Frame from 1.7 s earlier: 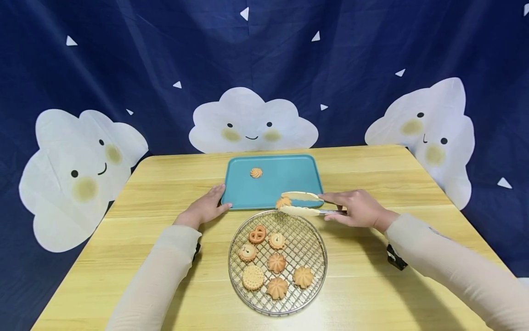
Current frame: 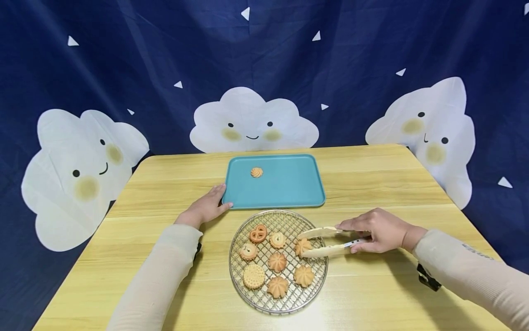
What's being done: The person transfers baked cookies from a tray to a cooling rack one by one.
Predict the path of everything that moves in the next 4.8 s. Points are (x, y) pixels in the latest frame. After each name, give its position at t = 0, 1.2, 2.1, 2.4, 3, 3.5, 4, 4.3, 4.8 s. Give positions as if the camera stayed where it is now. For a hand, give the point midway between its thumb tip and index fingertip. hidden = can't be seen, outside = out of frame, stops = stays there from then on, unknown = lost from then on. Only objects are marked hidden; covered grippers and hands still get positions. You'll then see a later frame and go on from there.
metal tongs with cream tips: (336, 241) (314, 214) (290, 187) (286, 184) (275, 179) (275, 178) (274, 178) (275, 178) (278, 175)
right hand: (343, 241) (317, 215) (291, 188) (285, 183) (275, 178) (273, 180) (273, 183) (273, 181) (278, 178)

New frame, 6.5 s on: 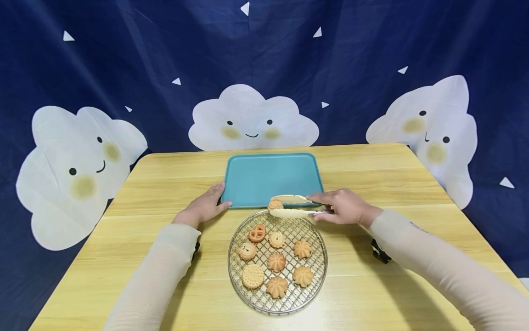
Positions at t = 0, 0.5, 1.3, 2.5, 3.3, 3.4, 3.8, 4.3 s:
metal tongs with cream tips: (307, 207) (316, 214) (322, 218) (304, 202) (304, 182) (306, 179) (318, 173) (329, 169)
round swirl cookie: (275, 206) (285, 215) (290, 223) (290, 228) stops
right hand: (310, 209) (320, 215) (325, 219) (306, 202) (305, 183) (308, 180) (319, 173) (330, 169)

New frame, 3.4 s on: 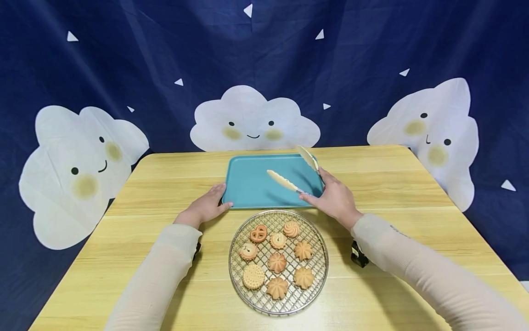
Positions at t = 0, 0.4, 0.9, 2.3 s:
metal tongs with cream tips: (308, 180) (319, 174) (330, 170) (348, 173)
right hand: (309, 181) (320, 174) (331, 170) (348, 174)

